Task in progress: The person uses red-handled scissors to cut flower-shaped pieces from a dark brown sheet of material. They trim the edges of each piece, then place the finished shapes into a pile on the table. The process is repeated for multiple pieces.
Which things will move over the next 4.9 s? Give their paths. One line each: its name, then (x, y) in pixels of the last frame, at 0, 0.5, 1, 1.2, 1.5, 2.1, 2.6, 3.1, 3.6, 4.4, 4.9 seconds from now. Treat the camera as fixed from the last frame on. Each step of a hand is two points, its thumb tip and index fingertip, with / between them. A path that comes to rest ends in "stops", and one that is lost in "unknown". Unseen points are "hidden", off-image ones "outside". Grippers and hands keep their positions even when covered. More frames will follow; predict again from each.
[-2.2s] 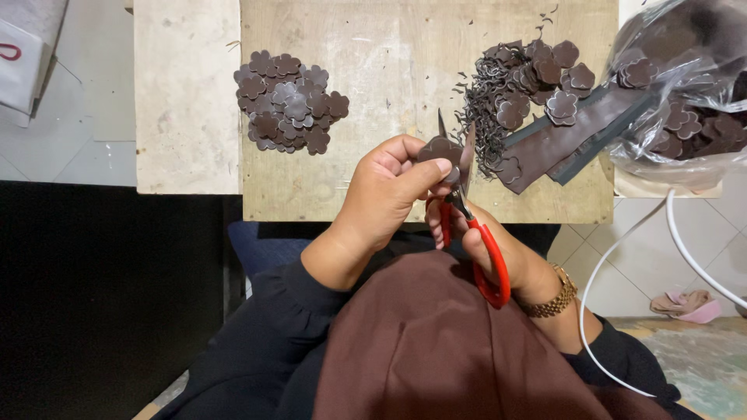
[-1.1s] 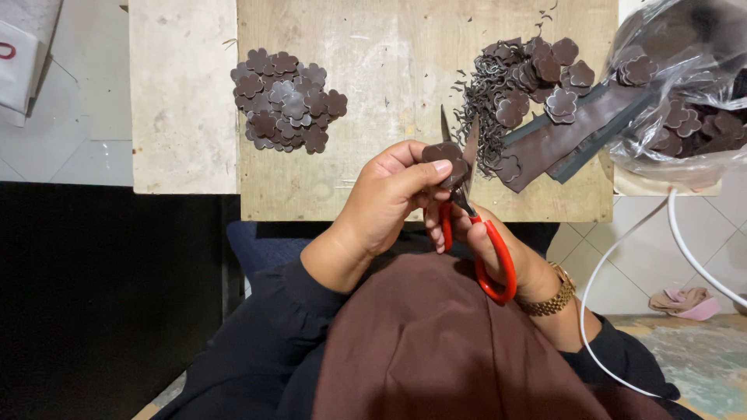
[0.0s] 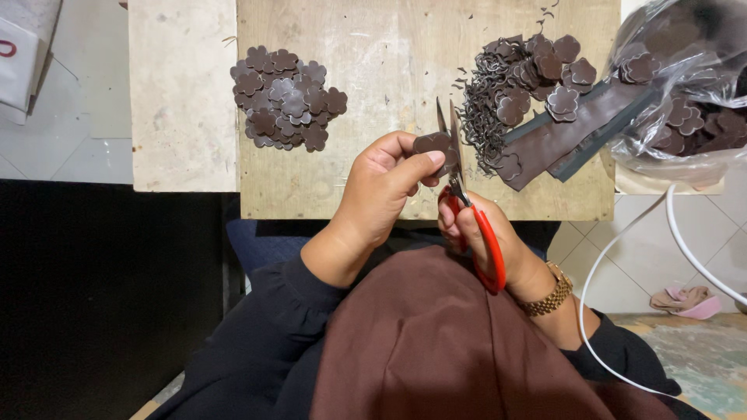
dark brown flower-shaped leather piece: (435, 152) (430, 152) (428, 157) (425, 158) (423, 156) (415, 151) (410, 145) (411, 137) (414, 145) (412, 139) (414, 146)
left hand: (434, 157)/(430, 159) (429, 152)/(434, 152) (430, 158)/(434, 158) (429, 157)/(433, 157) (426, 155)/(431, 158) (422, 149)/(427, 152) (419, 144)/(424, 146) (419, 142)/(419, 139) (423, 148)/(422, 148) (416, 144)/(406, 131) (420, 152)/(410, 133)
right hand: (465, 209)/(448, 225) (463, 208)/(445, 226) (461, 217)/(439, 226) (460, 214)/(441, 228) (459, 215)/(444, 229) (452, 216)/(444, 231) (449, 215)/(446, 234) (451, 211)/(446, 234) (454, 214)/(444, 229) stops

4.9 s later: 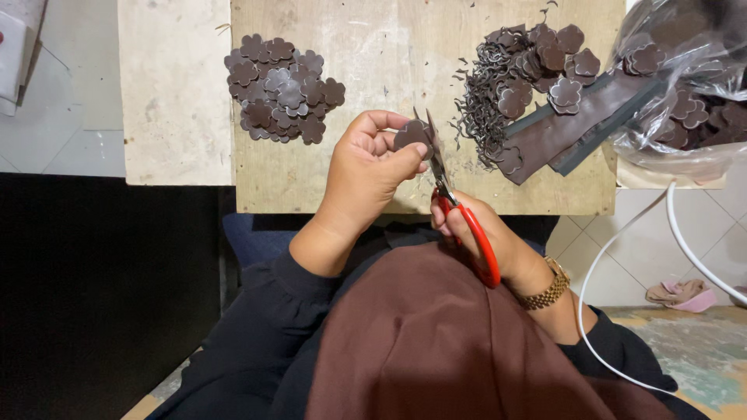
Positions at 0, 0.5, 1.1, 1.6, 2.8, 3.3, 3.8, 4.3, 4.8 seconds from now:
dark brown flower-shaped leather piece: (413, 139) (415, 136) (421, 138) (419, 140) (429, 151) (424, 149) (428, 153) (432, 151) (434, 150)
left hand: (419, 145)/(409, 125) (417, 143)/(403, 124) (420, 145)/(406, 124) (420, 145)/(409, 134) (427, 152)/(426, 150) (425, 149)/(423, 145) (427, 153)/(427, 152) stops

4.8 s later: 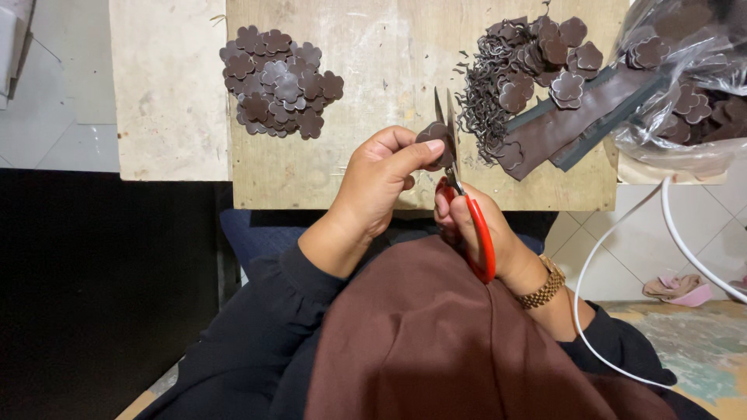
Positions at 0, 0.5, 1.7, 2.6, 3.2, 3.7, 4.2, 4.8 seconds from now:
dark brown flower-shaped leather piece: (434, 145) (428, 142) (411, 139) (404, 142) (400, 134) (409, 137) (405, 139) (412, 128)
left hand: (433, 146)/(425, 152) (427, 141)/(427, 142) (415, 131)/(415, 135) (414, 139)/(413, 143) (411, 134)/(407, 135) (419, 137)/(421, 144) (413, 142)/(417, 147) (416, 139)/(425, 142)

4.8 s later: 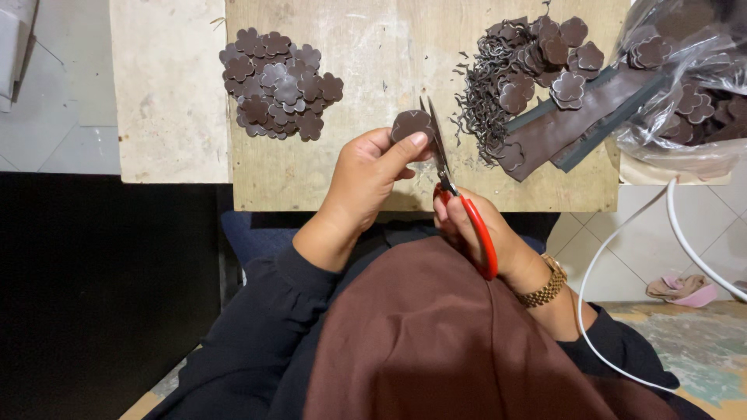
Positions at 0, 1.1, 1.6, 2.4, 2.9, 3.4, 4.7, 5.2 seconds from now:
dark brown flower-shaped leather piece: (412, 129) (409, 128) (415, 134) (417, 138) (418, 140) (421, 143) stops
left hand: (416, 140)/(425, 143) (413, 139)/(409, 152) (419, 148)/(413, 163) (418, 150)/(417, 160) (419, 152)/(417, 165) (421, 152)/(420, 145) (423, 150)/(426, 149) (425, 152)/(427, 150)
right hand: (453, 200)/(442, 221) (452, 208)/(441, 223) (452, 208)/(435, 222) (455, 212)/(435, 224) (455, 210)/(438, 225) (456, 213)/(425, 219) stops

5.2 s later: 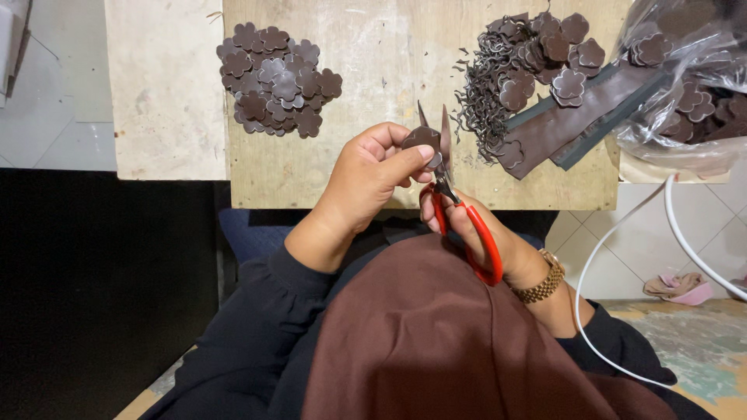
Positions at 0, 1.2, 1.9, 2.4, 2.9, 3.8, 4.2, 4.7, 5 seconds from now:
dark brown flower-shaped leather piece: (421, 146) (420, 142) (429, 149) (436, 147) (431, 146) (414, 142) (404, 135) stops
left hand: (424, 150)/(426, 147) (425, 146)/(423, 145) (429, 150)/(430, 154) (437, 152)/(433, 158) (430, 150)/(431, 153) (411, 137)/(414, 143) (411, 137)/(412, 134) (411, 143)/(412, 134) (415, 144)/(412, 134)
right hand: (452, 207)/(425, 218) (458, 205)/(434, 223) (462, 202)/(435, 220) (463, 199)/(438, 212) (460, 200)/(441, 216) (450, 202)/(444, 224) (446, 194)/(439, 218) (450, 203)/(423, 207) (449, 205)/(425, 210)

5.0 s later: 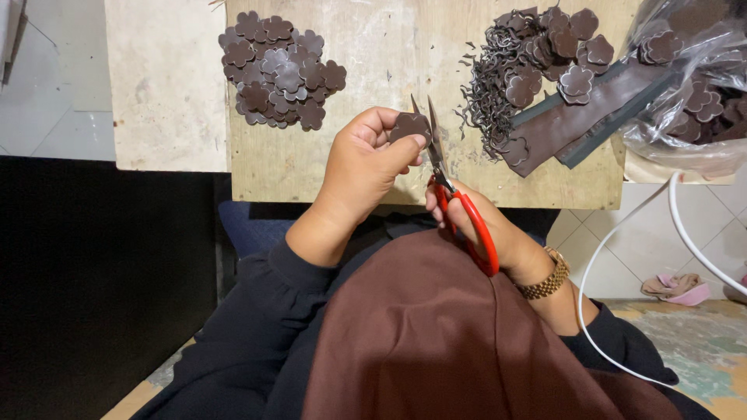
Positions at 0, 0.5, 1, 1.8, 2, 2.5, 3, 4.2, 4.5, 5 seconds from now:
dark brown flower-shaped leather piece: (411, 129) (411, 130) (411, 132) (407, 127) (411, 132) (413, 133) (414, 132) (425, 145) stops
left hand: (419, 139)/(416, 129) (419, 139)/(415, 130) (420, 139)/(416, 131) (410, 137)/(403, 126) (417, 143)/(408, 127) (420, 145)/(412, 128) (421, 143)/(412, 129) (424, 147)/(420, 146) stops
right hand: (452, 201)/(428, 206) (454, 202)/(433, 212) (451, 199)/(439, 218) (445, 205)/(443, 224) (450, 208)/(435, 217) (454, 203)/(440, 219) (453, 203)/(441, 218) (460, 208)/(428, 216) stops

